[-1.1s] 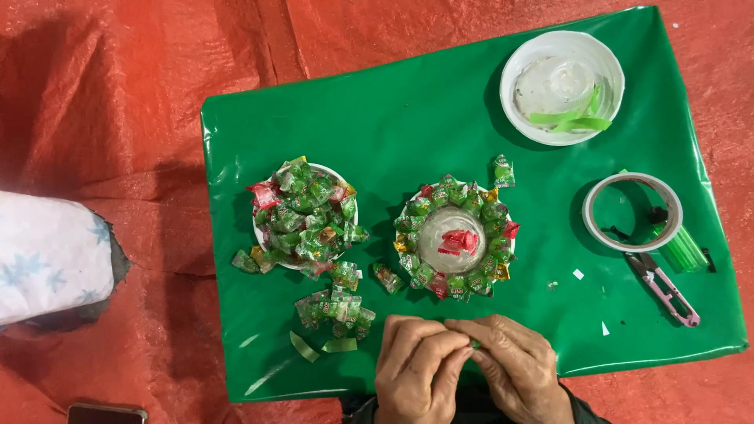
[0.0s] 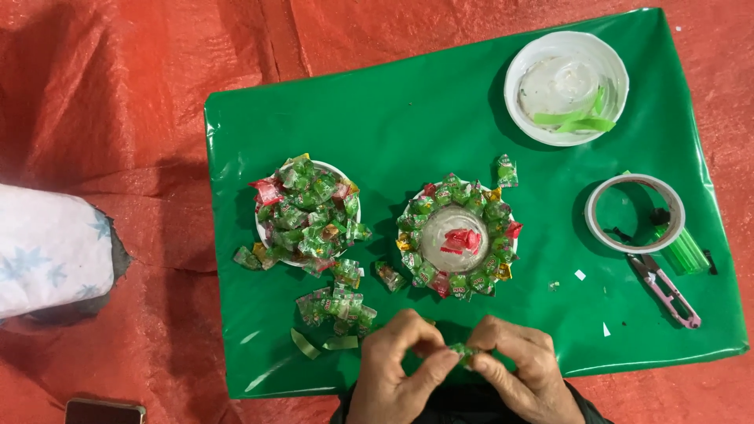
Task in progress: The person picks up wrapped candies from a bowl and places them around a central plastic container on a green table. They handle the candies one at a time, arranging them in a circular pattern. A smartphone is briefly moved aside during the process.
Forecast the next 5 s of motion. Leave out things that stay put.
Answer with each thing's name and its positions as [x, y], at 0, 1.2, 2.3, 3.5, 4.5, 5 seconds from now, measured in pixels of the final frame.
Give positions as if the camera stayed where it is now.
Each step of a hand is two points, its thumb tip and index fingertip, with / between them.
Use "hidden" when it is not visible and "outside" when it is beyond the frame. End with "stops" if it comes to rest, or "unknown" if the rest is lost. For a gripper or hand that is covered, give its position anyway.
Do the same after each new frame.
green wrapped candy: [463, 353] [387, 271] [370, 263] hidden hidden hidden
red wrapped candy: [267, 191] [267, 191] [267, 191] [267, 191] [264, 193] [266, 162]
left hand: [452, 348]/[441, 355] [411, 262]/[399, 279] [393, 263]/[388, 256] [374, 280]/[365, 249] [279, 195]/[262, 180] [261, 195]/[259, 180]
right hand: [474, 359]/[473, 361] [520, 324]/[503, 319] [568, 275]/[557, 244] [549, 249]/[538, 210] [549, 252]/[530, 222] [546, 248]/[531, 222]

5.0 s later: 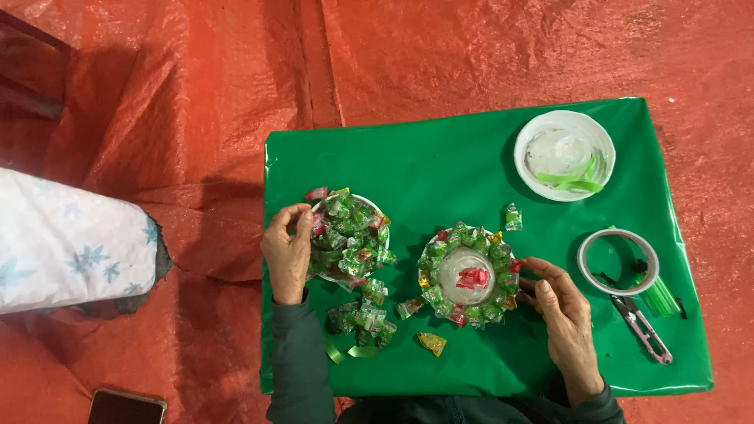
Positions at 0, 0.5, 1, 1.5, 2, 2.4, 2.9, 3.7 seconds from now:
red wrapped candy: hidden hidden [323, 229] [311, 242] [344, 301] [371, 306] stops
left hand: [309, 219]/[305, 206] [346, 231]/[324, 198] [347, 232]/[331, 209] [324, 242]/[325, 231] [356, 301]/[353, 277] [372, 297]/[358, 288] [348, 251]/[344, 239] [329, 257]/[325, 243]

